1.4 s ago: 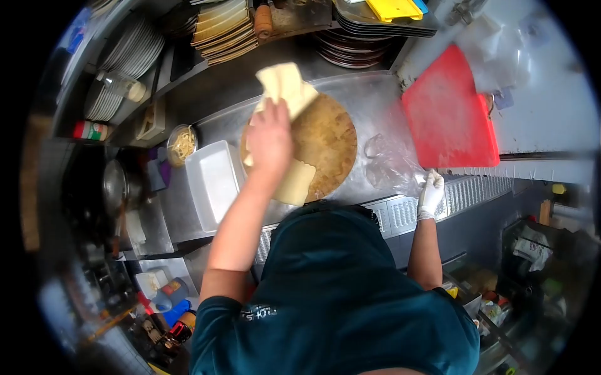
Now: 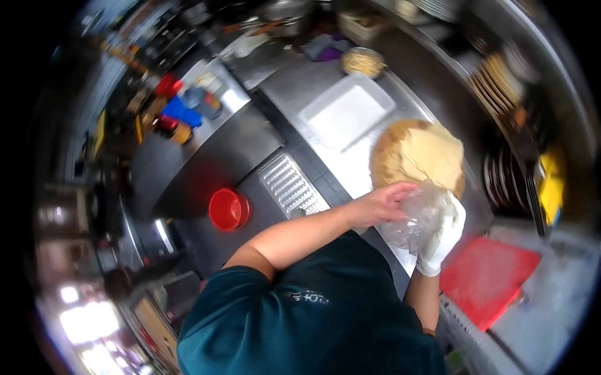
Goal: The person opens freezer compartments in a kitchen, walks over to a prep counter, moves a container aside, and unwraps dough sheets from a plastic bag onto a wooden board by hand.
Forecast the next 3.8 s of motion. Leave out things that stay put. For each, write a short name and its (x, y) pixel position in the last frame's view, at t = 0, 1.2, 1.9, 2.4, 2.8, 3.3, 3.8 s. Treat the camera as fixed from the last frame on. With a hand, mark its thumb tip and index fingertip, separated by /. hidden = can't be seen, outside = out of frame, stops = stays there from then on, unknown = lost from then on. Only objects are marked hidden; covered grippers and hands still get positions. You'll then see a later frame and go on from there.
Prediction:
clear plastic bag: (415, 217) (211, 207) (303, 199) (357, 176) (314, 200) (207, 234) (208, 197)
left hand: (403, 219)/(417, 189) (225, 228)/(204, 196) (313, 192)/(314, 190) (360, 175)/(360, 162) (317, 191)/(321, 179) (212, 239)/(217, 231) (228, 274)/(227, 274)
right hand: (444, 212)/(449, 197) (217, 201)/(215, 199) (557, 254)/(566, 250) (478, 239)/(496, 225) (319, 230)/(315, 194) (214, 237)/(196, 224) (206, 197)/(205, 191)

